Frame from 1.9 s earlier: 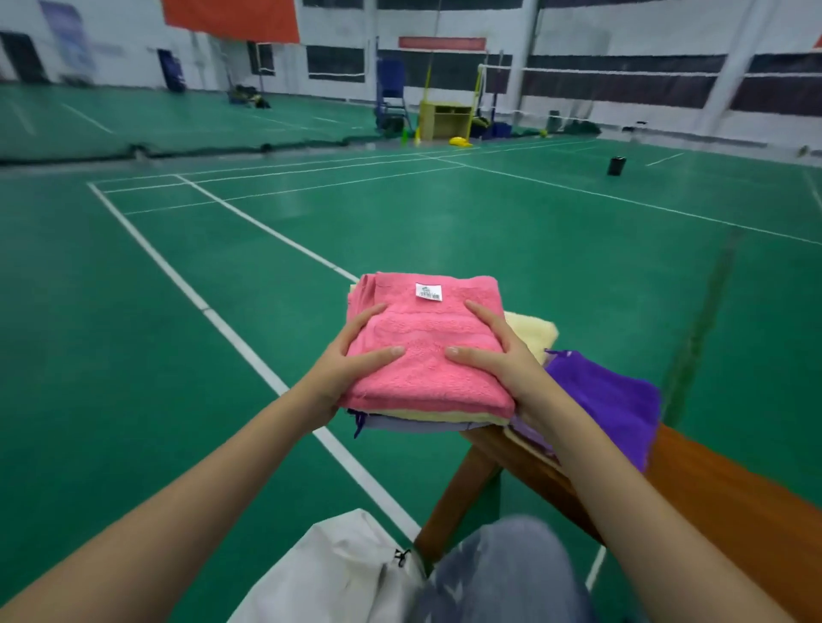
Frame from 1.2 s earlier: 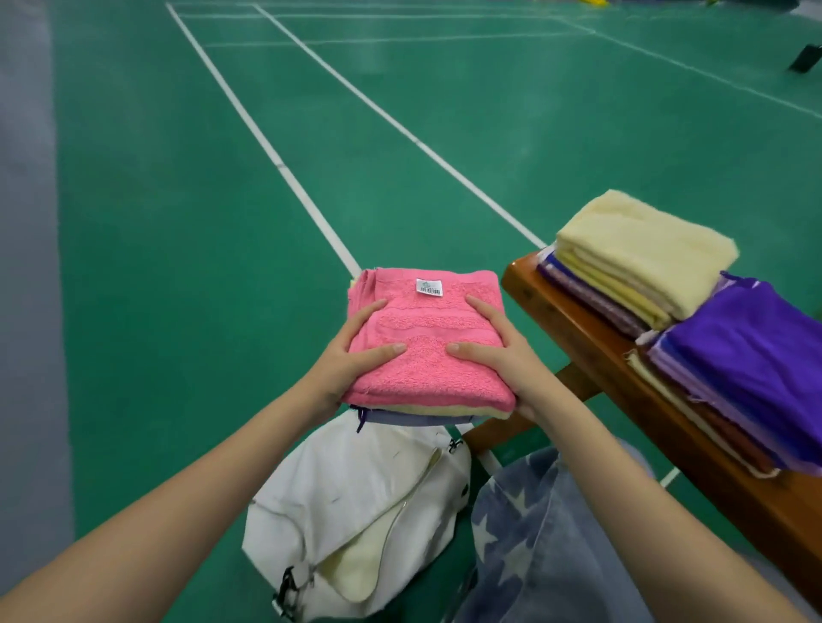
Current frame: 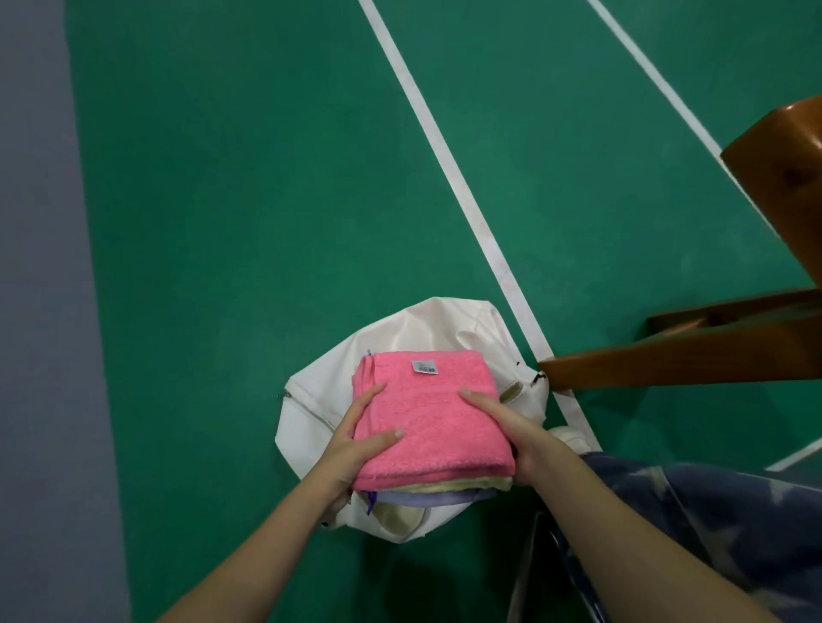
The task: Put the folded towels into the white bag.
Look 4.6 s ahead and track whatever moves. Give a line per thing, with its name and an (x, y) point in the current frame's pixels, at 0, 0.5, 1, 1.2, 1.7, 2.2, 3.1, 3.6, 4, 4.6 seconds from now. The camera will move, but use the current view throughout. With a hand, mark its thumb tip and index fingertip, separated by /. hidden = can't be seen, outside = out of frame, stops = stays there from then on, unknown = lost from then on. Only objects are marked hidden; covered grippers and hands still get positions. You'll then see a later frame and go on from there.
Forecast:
pink-topped stack of folded towels: (430, 424) (427, 441) (450, 449) (451, 449) (457, 453) (459, 451) (462, 449) (469, 447) (450, 456) (429, 457)
left hand: (411, 442)/(399, 382) (414, 452)/(386, 393) (399, 425)/(395, 437) (403, 429)/(387, 430) (402, 435)/(392, 413) (424, 413)/(400, 393) (390, 409)/(399, 382) (370, 383)/(366, 377) (356, 357)/(358, 360) (360, 362)/(378, 340)
right hand: (455, 397)/(462, 415) (441, 439)/(465, 421) (465, 452)/(491, 435) (468, 453)/(490, 434) (475, 456)/(496, 435) (478, 459)/(496, 431) (477, 460)/(494, 428) (489, 465)/(497, 424) (475, 464)/(475, 422) (447, 457)/(447, 411)

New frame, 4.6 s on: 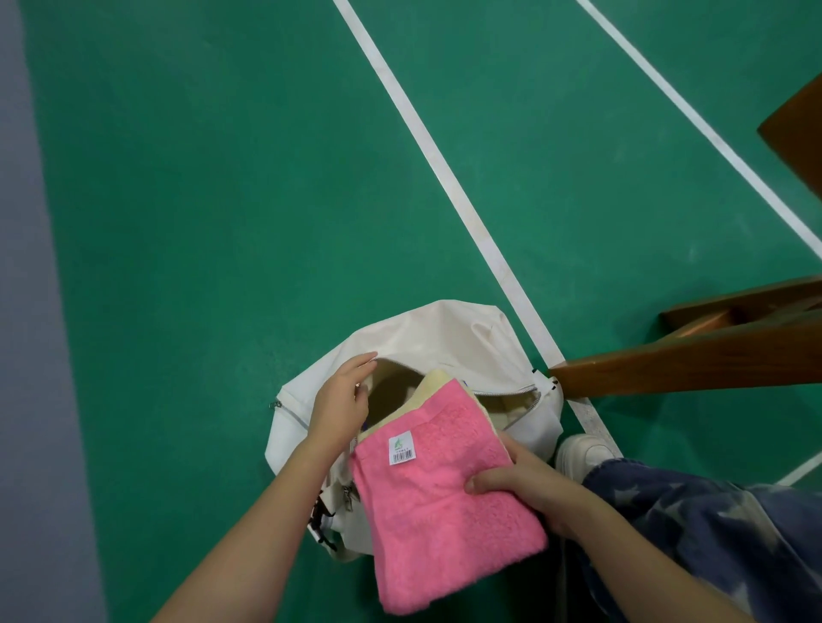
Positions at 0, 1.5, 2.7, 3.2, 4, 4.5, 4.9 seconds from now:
pink-topped stack of folded towels: (443, 491) (407, 458) (391, 432) (344, 441) (350, 455) (353, 458) (363, 478)
white zippered bag: (411, 398) (410, 413) (413, 421) (393, 421) (388, 424) (388, 426) (421, 449)
left hand: (359, 385)/(377, 359) (350, 389)/(373, 371) (323, 404)/(355, 354) (290, 414)/(333, 363) (319, 418)/(361, 367) (332, 423)/(360, 383) (357, 415)/(359, 345)
right hand: (464, 492)/(459, 434) (410, 449)/(411, 394) (399, 433)/(423, 383) (328, 500)/(331, 429) (320, 493)/(347, 431) (338, 490)/(351, 425) (353, 418)/(374, 356)

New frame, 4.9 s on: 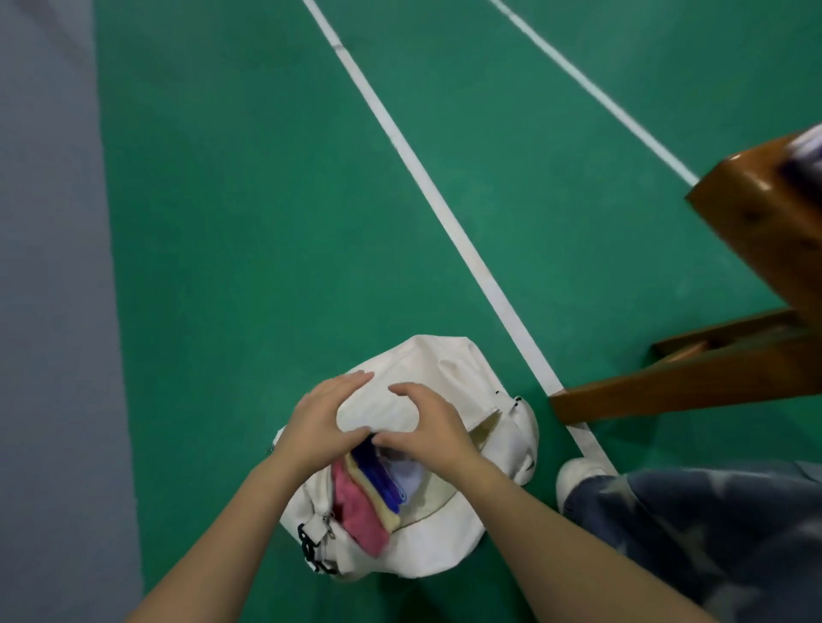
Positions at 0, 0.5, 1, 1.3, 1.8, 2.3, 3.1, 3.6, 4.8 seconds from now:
left hand: (374, 429)/(375, 372) (592, 336)/(588, 227) outside outside outside outside outside outside outside
right hand: (370, 432)/(387, 382) (571, 334)/(603, 243) outside outside outside outside outside outside outside

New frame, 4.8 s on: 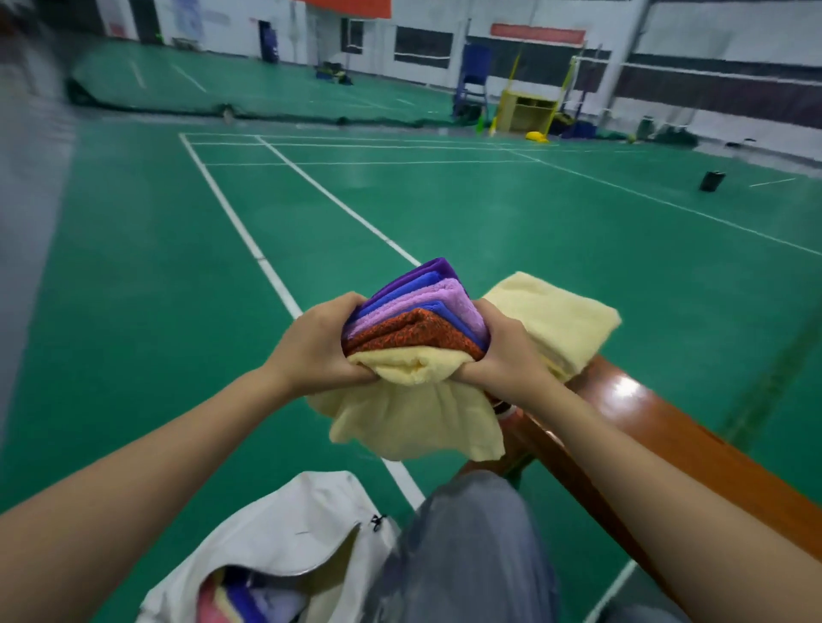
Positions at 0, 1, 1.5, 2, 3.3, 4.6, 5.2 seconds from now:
purple-topped stack of folded towels: (414, 349) (267, 473) (312, 501) (310, 506) (270, 561) (283, 540) (272, 547)
white zippered bag: (283, 550) (283, 550) (283, 550) (242, 568) (247, 563) (253, 566) (259, 575)
left hand: (385, 364)/(378, 313) (276, 478)/(265, 450) (272, 571)/(270, 557) (269, 609)/(271, 571) (223, 576)/(238, 492) (237, 555)/(248, 479) (240, 564)/(254, 484)
right hand: (437, 361)/(455, 332) (284, 495)/(294, 450) (331, 508)/(342, 478) (330, 510)/(341, 478) (283, 563)/(286, 530) (279, 545)/(311, 517) (243, 562)/(281, 525)

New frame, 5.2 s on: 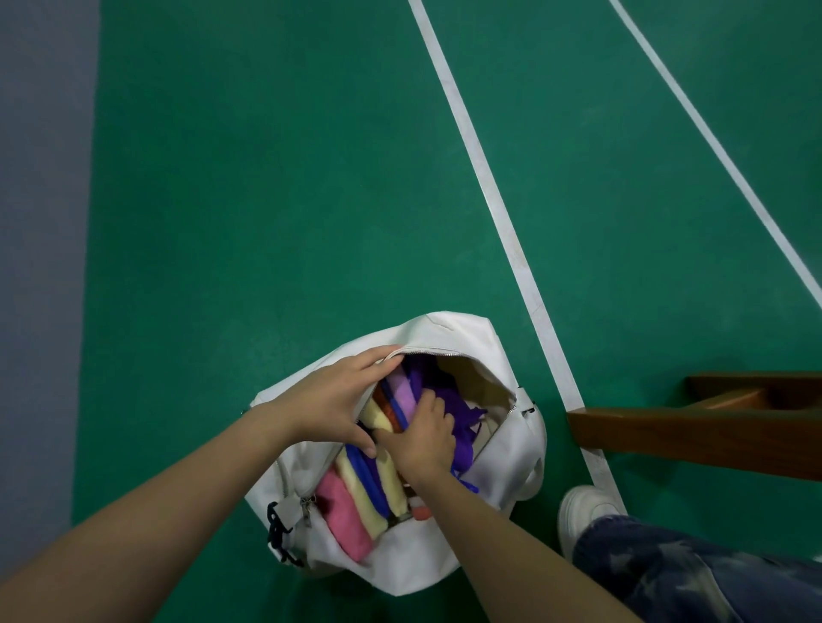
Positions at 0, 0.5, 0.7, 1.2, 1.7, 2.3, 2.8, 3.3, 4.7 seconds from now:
purple-topped stack of folded towels: (414, 424) (414, 438) (420, 442) (437, 440) stops
white zippered bag: (398, 456) (405, 457) (410, 461) (619, 463) stops
left hand: (382, 449)/(405, 342) (368, 460)/(406, 376) (390, 453)/(428, 362) (763, 436)/(772, 183) unknown
right hand: (375, 426)/(421, 391) (393, 480)/(434, 392) (410, 473)/(440, 394) (720, 448)/(737, 261) unknown

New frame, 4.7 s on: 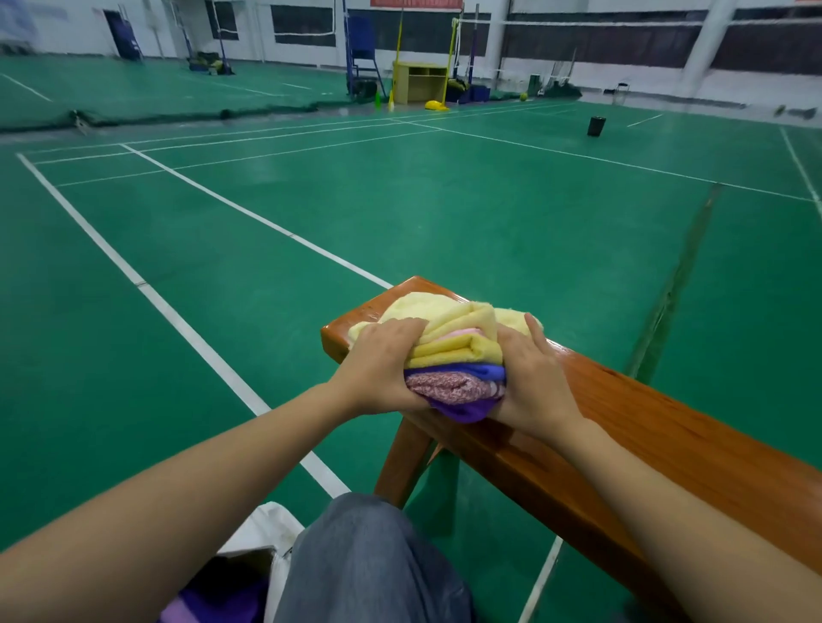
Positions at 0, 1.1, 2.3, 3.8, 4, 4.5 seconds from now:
yellow-topped stack of folded towels: (450, 353) (388, 340) (265, 496) (248, 593) (255, 563) (268, 557)
white zippered bag: (244, 565) (244, 565) (244, 565) outside outside outside
left hand: (443, 397)/(431, 340) (352, 368)/(338, 310) (117, 574)/(125, 497) (136, 596)/(174, 533) (141, 586)/(181, 527) (141, 566)/(192, 508)
right hand: (455, 391)/(477, 332) (361, 362)/(388, 313) (203, 501)/(219, 460) (195, 576)/(202, 534) (203, 542)/(217, 505) (221, 538)/(227, 502)

